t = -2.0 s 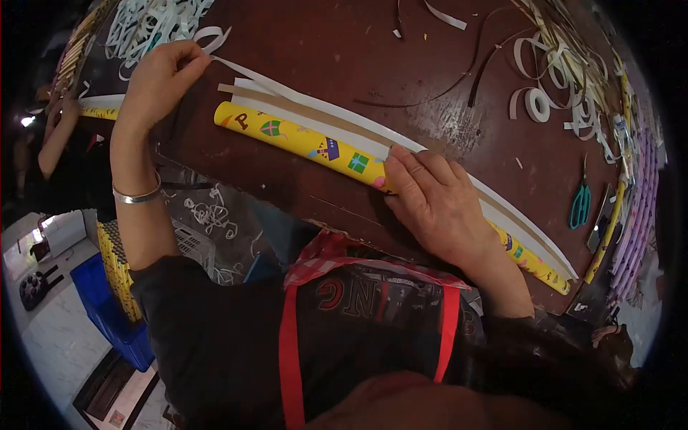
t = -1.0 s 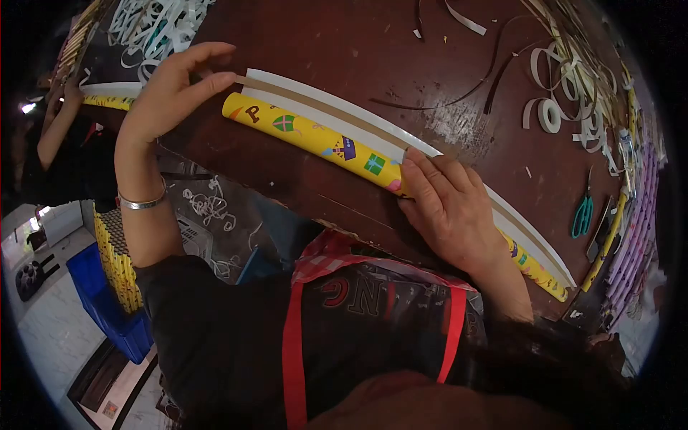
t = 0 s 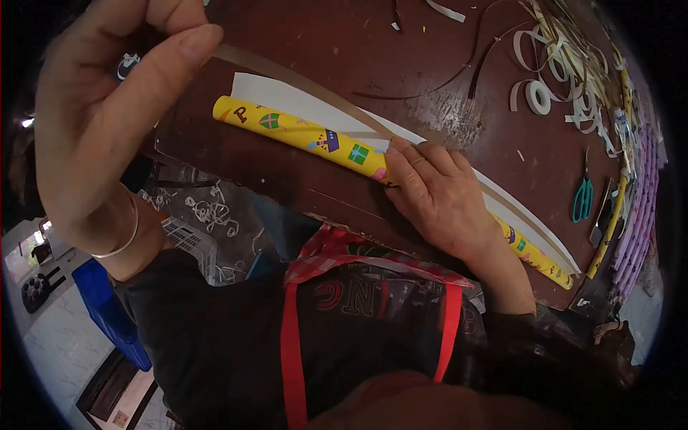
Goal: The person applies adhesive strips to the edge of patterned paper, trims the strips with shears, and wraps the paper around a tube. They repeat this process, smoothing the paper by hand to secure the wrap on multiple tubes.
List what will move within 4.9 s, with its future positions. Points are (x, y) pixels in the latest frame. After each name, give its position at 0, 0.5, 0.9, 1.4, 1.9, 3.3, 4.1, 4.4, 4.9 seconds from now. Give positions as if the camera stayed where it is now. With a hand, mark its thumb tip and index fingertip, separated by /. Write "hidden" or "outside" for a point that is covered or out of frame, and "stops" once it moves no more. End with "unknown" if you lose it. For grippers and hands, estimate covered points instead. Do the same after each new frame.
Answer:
tube with yellow patterned wrapping paper: (403, 177) (397, 174) (395, 172) hidden hidden (398, 174) (431, 192) (452, 197) (464, 213)
long brown strip: (382, 130) (394, 137) (398, 138) (399, 139) (400, 140) (419, 145) stops
left hand: (173, 58)/(166, 61) (209, 73)/(209, 78) (222, 77)/(222, 81) (226, 76)/(223, 82) (229, 76)/(223, 81) (333, 183)/(364, 138) (276, 142)/(281, 101) (342, 164)/(368, 136) (311, 173)/(330, 145)

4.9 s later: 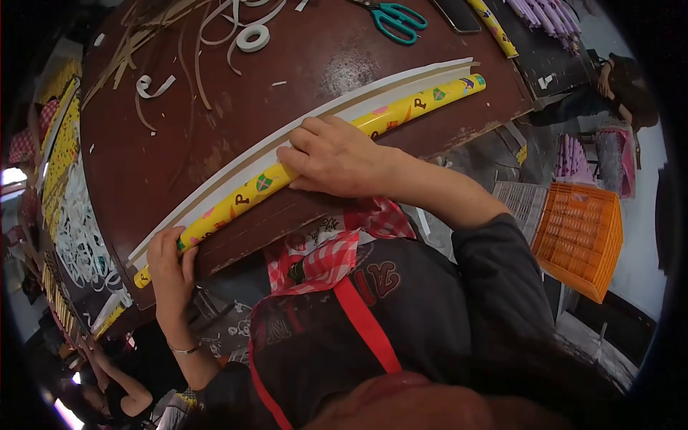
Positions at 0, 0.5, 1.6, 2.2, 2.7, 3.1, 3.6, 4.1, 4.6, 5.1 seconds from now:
tube with yellow patterned wrapping paper: (292, 167) (278, 174) (248, 190) (250, 190) (243, 185) (242, 179) (241, 175) (261, 161) (260, 162) (275, 144)
left hand: (190, 250)/(179, 229) (203, 236)/(188, 214) (273, 198)/(254, 174) (274, 201)/(252, 186) (264, 195)/(245, 179) (261, 187)/(243, 171) (251, 189)/(231, 168) (245, 193)/(230, 170) (237, 192)/(223, 174) (268, 174)/(263, 134)
right hand: (299, 182)/(290, 158) (305, 179)/(291, 155) (308, 173)/(290, 148) (324, 161)/(305, 139) (320, 150)/(312, 125) (328, 137)/(312, 117) (323, 134)/(307, 109) (319, 136)/(312, 109) (316, 137)/(310, 116) (296, 144)/(281, 116)

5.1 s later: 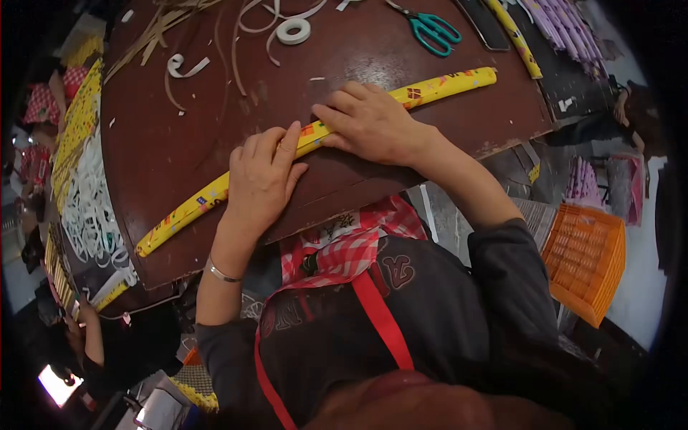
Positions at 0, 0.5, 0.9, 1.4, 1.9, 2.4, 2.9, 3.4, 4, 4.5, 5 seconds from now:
tube with yellow patterned wrapping paper: (310, 137) (334, 126) (344, 122) (347, 121) (317, 132) (277, 152) (265, 157) (266, 158) (268, 156) (246, 170) (248, 169)
left hand: (299, 165)/(300, 125) (299, 155)/(314, 117) (297, 154)/(314, 116) (297, 155)/(312, 116) (301, 156)/(311, 118) (296, 167)/(286, 128) (228, 214)/(206, 186) (198, 223)/(183, 203) (217, 221)/(185, 198) (210, 221)/(164, 209) (182, 239)/(158, 229)
right hand: (330, 139)/(318, 111) (348, 139)/(344, 92) (395, 116)/(409, 71) (437, 101)/(460, 65) (402, 118)/(398, 75) (325, 144)/(299, 113) (325, 140)/(302, 110) unknown

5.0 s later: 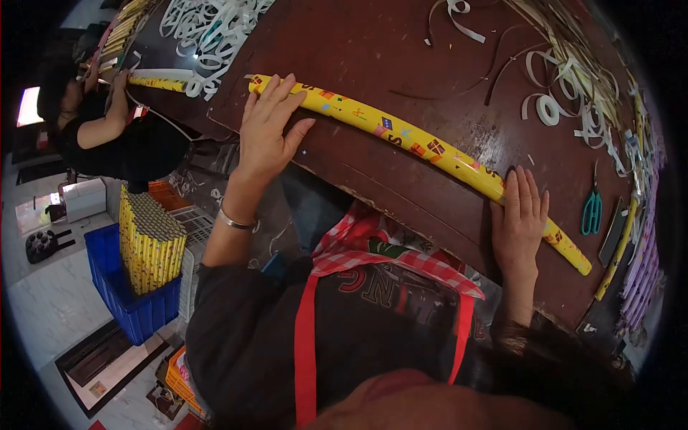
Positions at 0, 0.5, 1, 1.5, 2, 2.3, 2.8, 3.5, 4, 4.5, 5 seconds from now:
tube with yellow patterned wrapping paper: (440, 153) (438, 153) (435, 154) (433, 155) (430, 157) (429, 155) (430, 156) (429, 156) (429, 156) (452, 166) (460, 169)
left hand: (310, 122)/(301, 89) (302, 116)/(297, 97) (296, 121)/(297, 100) (408, 153)/(394, 92) (303, 106)/(289, 75) (266, 97)/(264, 76) (301, 94)/(293, 84) (236, 101)/(244, 76) (226, 117)/(242, 89) (356, 153)/(354, 100) (441, 189)/(471, 164)

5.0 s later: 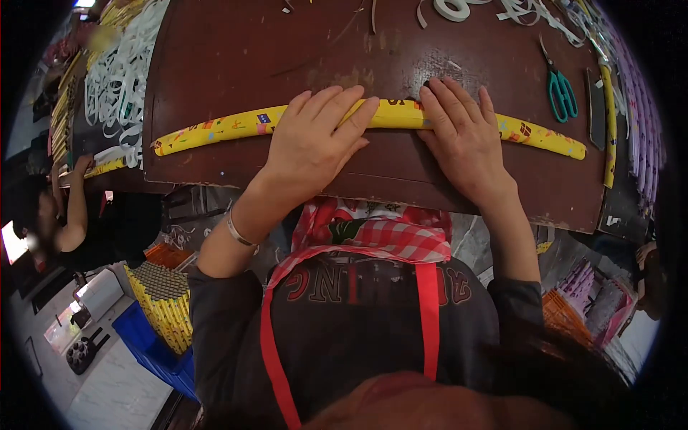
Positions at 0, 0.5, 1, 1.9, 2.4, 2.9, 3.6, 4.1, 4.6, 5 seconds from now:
tube with yellow patterned wrapping paper: (371, 113) (377, 111) (365, 108) (363, 114) (342, 112) (353, 112) (388, 120) stops
left hand: (360, 143)/(374, 103) (352, 126)/(372, 105) (389, 128)/(413, 107) (418, 133)/(444, 118) (394, 134)/(420, 121) (383, 134)/(407, 122) (471, 156)/(490, 145) (470, 156)/(490, 147) (461, 149)/(490, 134) (459, 154)/(490, 152)
right hand: (427, 130)/(423, 89) (436, 129)/(437, 93) (437, 128)/(434, 96) (475, 144)/(467, 113) (496, 156)/(495, 130) (495, 155)/(500, 131) (500, 159)/(513, 134) (498, 159)/(512, 134) (497, 160)/(512, 134) (500, 161)/(518, 137)

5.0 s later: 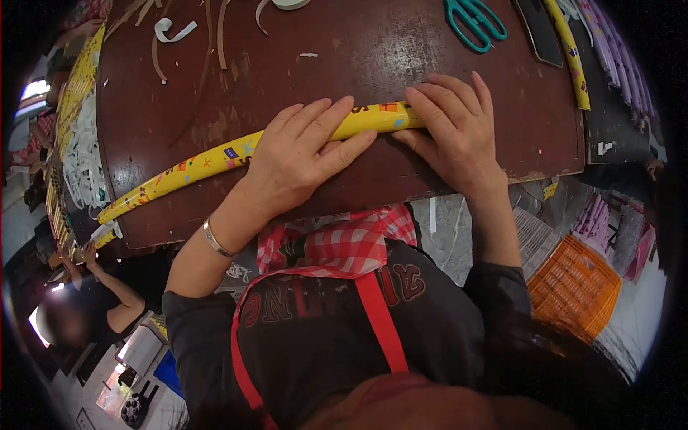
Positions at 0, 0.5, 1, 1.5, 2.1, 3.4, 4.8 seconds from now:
tube with yellow patterned wrapping paper: (240, 153) (239, 151) (238, 150) (238, 150) (239, 152) (220, 161) (238, 153)
left hand: (339, 147)/(370, 130) (352, 142)/(383, 115) (356, 139)/(374, 120) (367, 139)/(378, 116) (350, 141)/(348, 101) (339, 157)/(353, 141) (351, 152)/(361, 131)
right hand: (404, 131)/(407, 95) (403, 133)/(410, 99) (403, 133)/(409, 97) (401, 133)/(407, 97) (370, 149)/(354, 110) (397, 149)/(385, 132) (428, 150)/(442, 108)

